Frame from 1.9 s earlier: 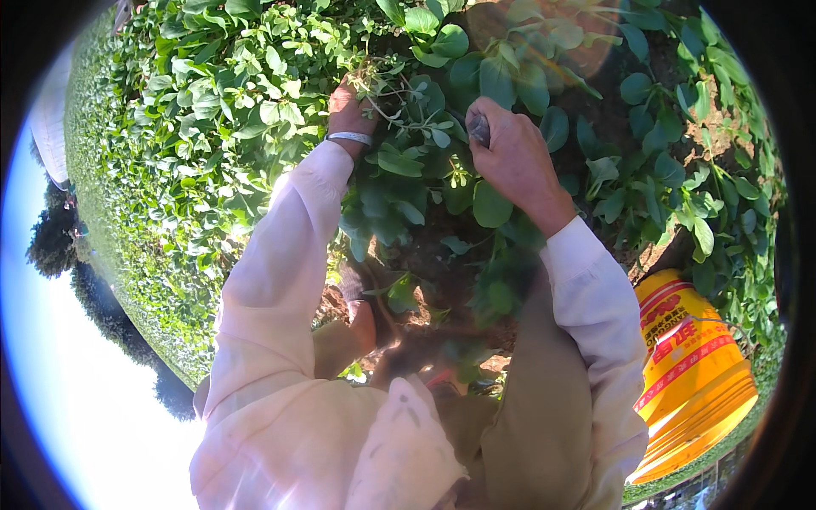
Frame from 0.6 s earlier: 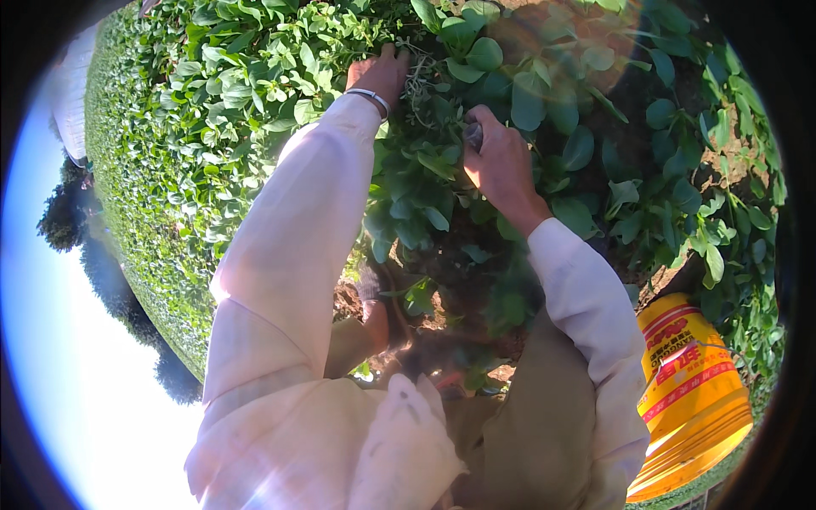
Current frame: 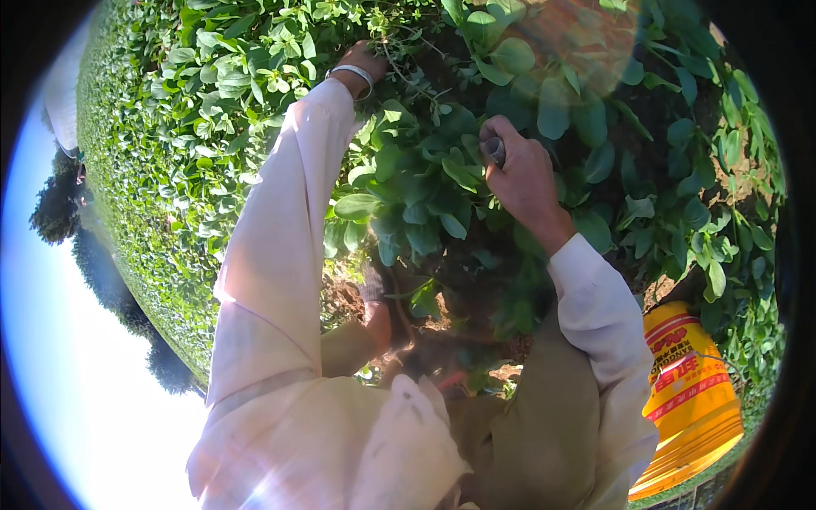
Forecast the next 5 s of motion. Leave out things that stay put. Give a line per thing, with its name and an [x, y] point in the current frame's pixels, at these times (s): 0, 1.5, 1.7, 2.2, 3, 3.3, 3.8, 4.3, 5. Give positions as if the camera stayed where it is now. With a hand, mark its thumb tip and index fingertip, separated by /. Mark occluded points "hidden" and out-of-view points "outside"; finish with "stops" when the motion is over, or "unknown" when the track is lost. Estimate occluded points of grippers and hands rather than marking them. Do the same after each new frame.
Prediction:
metal weeding knife: [492, 149] [470, 75] [443, 34] [464, 51] [432, 7] [435, 50] [447, 50] [452, 51] [434, 87]
bunch of pale-stemmed weeds: [405, 61] [405, 80] [418, 49] [419, 39] [406, 93] [401, 51] [415, 35] [395, 46] [393, 86]
left hand: [391, 56]/[382, 49] [381, 80]/[399, 58] [397, 38]/[418, 18] [402, 34]/[404, 20] [384, 82]/[395, 60] [367, 50]/[375, 22] [382, 32]/[391, 3] [367, 49]/[372, 29] [362, 101]/[363, 81]
right hand: [488, 153]/[489, 139] [469, 88]/[474, 74] [444, 44]/[448, 35] [461, 62]/[466, 52] [432, 13]/[439, 8] [441, 62]/[447, 55] [451, 63]/[458, 55] [463, 69]/[470, 60] [454, 108]/[453, 93]

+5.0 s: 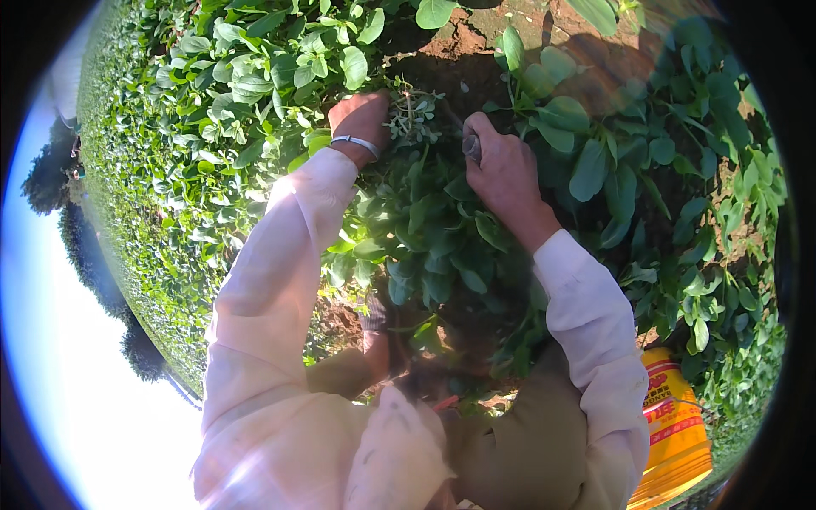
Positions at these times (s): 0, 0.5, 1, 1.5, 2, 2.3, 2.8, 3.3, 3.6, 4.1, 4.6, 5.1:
metal weeding knife: [462, 131] [443, 115] [471, 107] [492, 163] [467, 137] [455, 151] [457, 147] [456, 147] [436, 140] [485, 162] [481, 169] [480, 167]
bunch of pale-stemmed weeds: [412, 117] [398, 130] [387, 87] [366, 220] [405, 125] [398, 143] [390, 190] [384, 128] [381, 126] [420, 182] [379, 150] [353, 97]
left hand: [378, 130]/[379, 109] [365, 113]/[377, 91] [351, 84]/[361, 69] [358, 220]/[367, 190] [392, 133]/[391, 110] [387, 140]/[388, 121] [374, 185]/[378, 157] [387, 143]/[380, 133] [379, 142]/[376, 127] [410, 193]/[409, 175] [372, 161]/[378, 141] [331, 123]/[341, 115]
right hand: [479, 157]/[481, 142] [449, 128]/[453, 112] [486, 123]/[493, 115] [517, 200]/[520, 184] [465, 153]/[469, 136] [460, 163]/[463, 145] [484, 168]/[487, 153] [471, 161]/[466, 143] [458, 154]/[452, 139] [503, 180]/[508, 170] [505, 192]/[504, 177] [494, 183]/[494, 170]

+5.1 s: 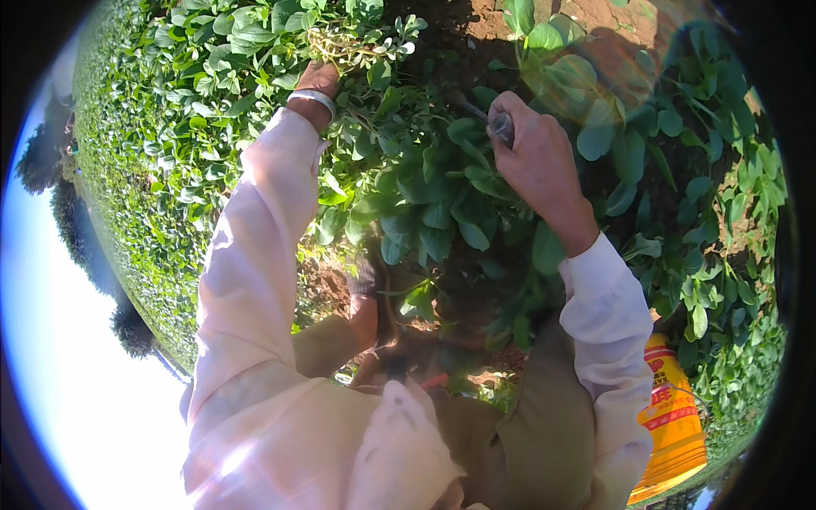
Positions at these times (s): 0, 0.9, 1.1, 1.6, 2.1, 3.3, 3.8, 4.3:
metal weeding knife: [486, 117] [474, 103] [473, 108] [585, 195] hidden [631, 233] [596, 208] [573, 201]
bunch of pale-stemmed weeds: [357, 51] [330, 98] [406, 76] [410, 20] outside hidden hidden hidden
left hand: [332, 76]/[343, 69] [336, 103]/[338, 75] [392, 89]/[383, 65] [401, 22]/[393, 5] [663, 504]/[694, 493] [521, 113]/[511, 93] [543, 76]/[544, 60] [474, 173]/[494, 159]
right hand: [500, 135]/[501, 122] [480, 119]/[484, 108] [480, 124]/[485, 112] [589, 229]/[600, 219] [633, 344]/[643, 335] [620, 230]/[631, 226] [580, 208]/[588, 202] [584, 231]/[592, 224]

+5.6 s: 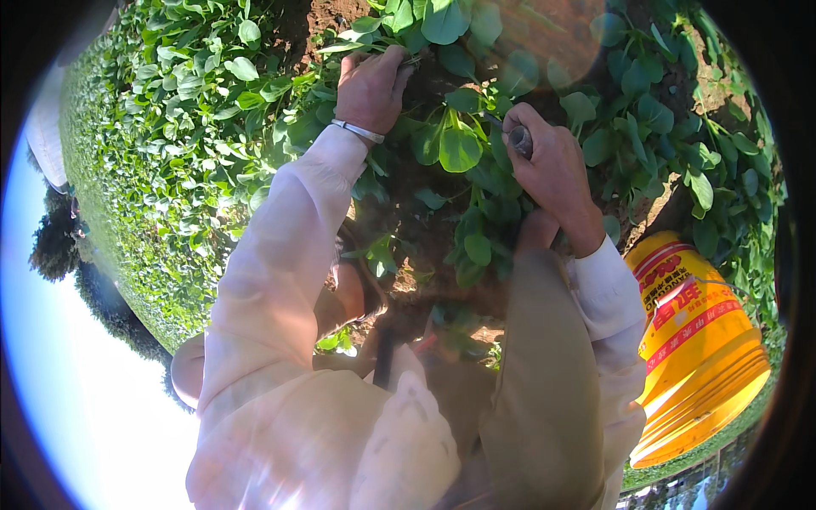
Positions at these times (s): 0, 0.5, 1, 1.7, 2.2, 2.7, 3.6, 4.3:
metal weeding knife: [507, 130] [493, 127] [478, 119] [437, 111] [466, 126] [449, 125] [401, 82] [371, 75]
bunch of thin green weeds: hidden hidden [338, 45] [372, 76] [410, 91] [393, 75] [366, 53] [344, 69]
left hand: [409, 68]/[403, 57] [419, 106]/[407, 95] [354, 46]/[357, 39] [374, 82]/[367, 74] [401, 97]/[394, 80] [386, 99]/[393, 86] [362, 64]/[354, 52] [340, 65]/[326, 58]
right hand: [514, 142]/[516, 127] [517, 151]/[513, 133] [497, 137]/[494, 122] [452, 125]/[448, 108] [487, 145]/[483, 129] [468, 136]/[466, 119] [412, 90]/[412, 79] [389, 85]/[386, 72]

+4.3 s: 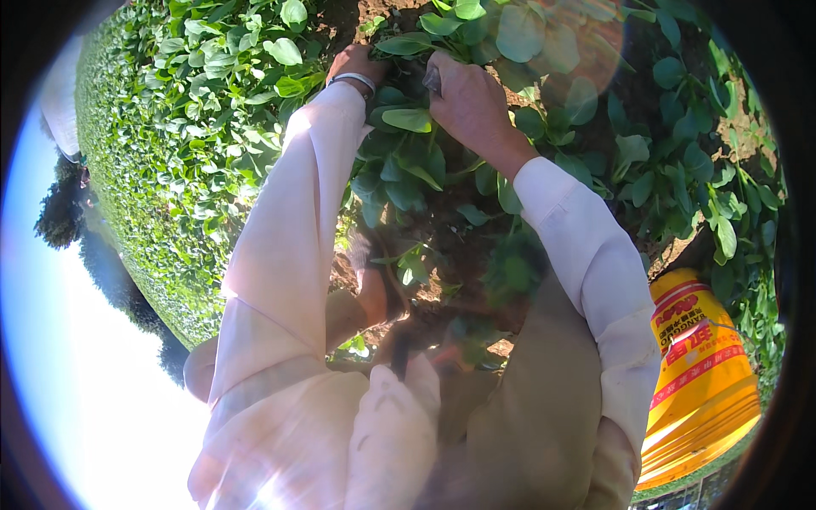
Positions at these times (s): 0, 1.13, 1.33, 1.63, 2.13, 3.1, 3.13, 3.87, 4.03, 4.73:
metal weeding knife: [431, 80] [441, 125] [450, 114] [434, 109] [453, 135] [447, 142] [445, 141] [437, 151] [428, 145] [387, 139]
bunch of thin green weeds: [393, 66] [372, 80] [369, 76] [368, 74] [337, 107] [326, 89] [326, 89] [326, 109] [331, 112] [324, 123]
left hand: [390, 62]/[374, 52] [385, 88]/[377, 83] [381, 89]/[370, 84] [378, 90]/[365, 88] [294, 119]/[308, 106] [341, 93]/[347, 93] [356, 104]/[354, 101] [334, 127]/[331, 127] [349, 129]/[331, 123] [330, 135]/[323, 135]
right hand: [448, 94]/[446, 79] [459, 135]/[459, 121] [457, 130]/[460, 117] [441, 124]/[445, 110] [474, 146]/[470, 133] [463, 161]/[459, 144] [459, 160]/[455, 143] [453, 159]/[446, 147] [443, 156]/[437, 141] [398, 149]/[396, 134]

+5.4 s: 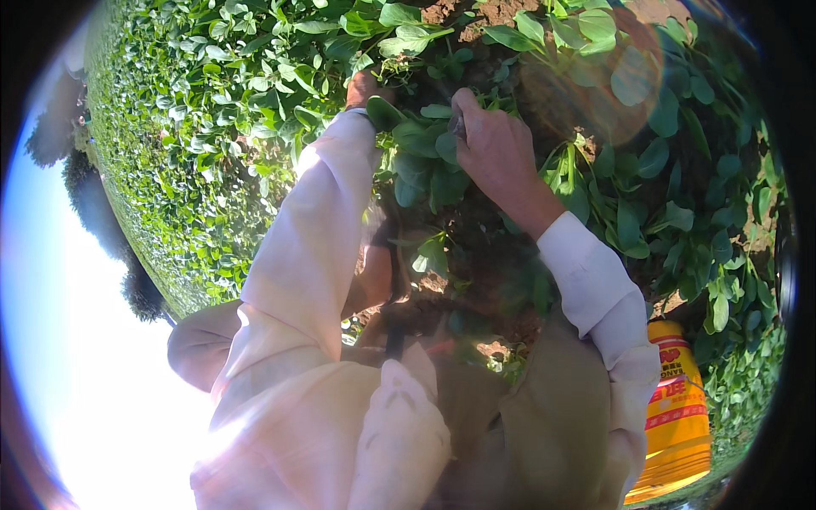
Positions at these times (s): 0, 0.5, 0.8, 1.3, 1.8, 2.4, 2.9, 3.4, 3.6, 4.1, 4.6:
metal weeding knife: [456, 124] [459, 133] [451, 135] [411, 121] [492, 172] [580, 233] [632, 286] [590, 309] [562, 321] [448, 362] [437, 88]
bunch of thin green weeds: [389, 74] [326, 98] [337, 106] [356, 95] [354, 115] [349, 39] [642, 508] hidden hidden hidden hidden
yellow plastic bucket: [672, 411] [672, 411] [672, 411] [672, 411] [672, 411] [672, 411] [672, 411] [657, 453] [666, 451] [686, 440] [686, 440]
left hand: [396, 90]/[384, 74] [335, 114]/[326, 106] [350, 117]/[344, 95] [346, 111]/[333, 101] [344, 128]/[332, 93] [346, 38]/[360, 29] outside/[686, 496] [171, 318]/[175, 278] [197, 268]/[199, 254] [217, 282]/[223, 257] [344, 143]/[350, 134]
right hand: [466, 132]/[466, 115] [467, 144]/[465, 132] [454, 146]/[453, 132] [422, 134]/[420, 119] [529, 200]/[524, 181] [601, 266]/[610, 259] [623, 344]/[633, 339] [634, 390]/[638, 385] [632, 443]/[638, 438] [493, 435]/[507, 427] [458, 109]/[463, 96]

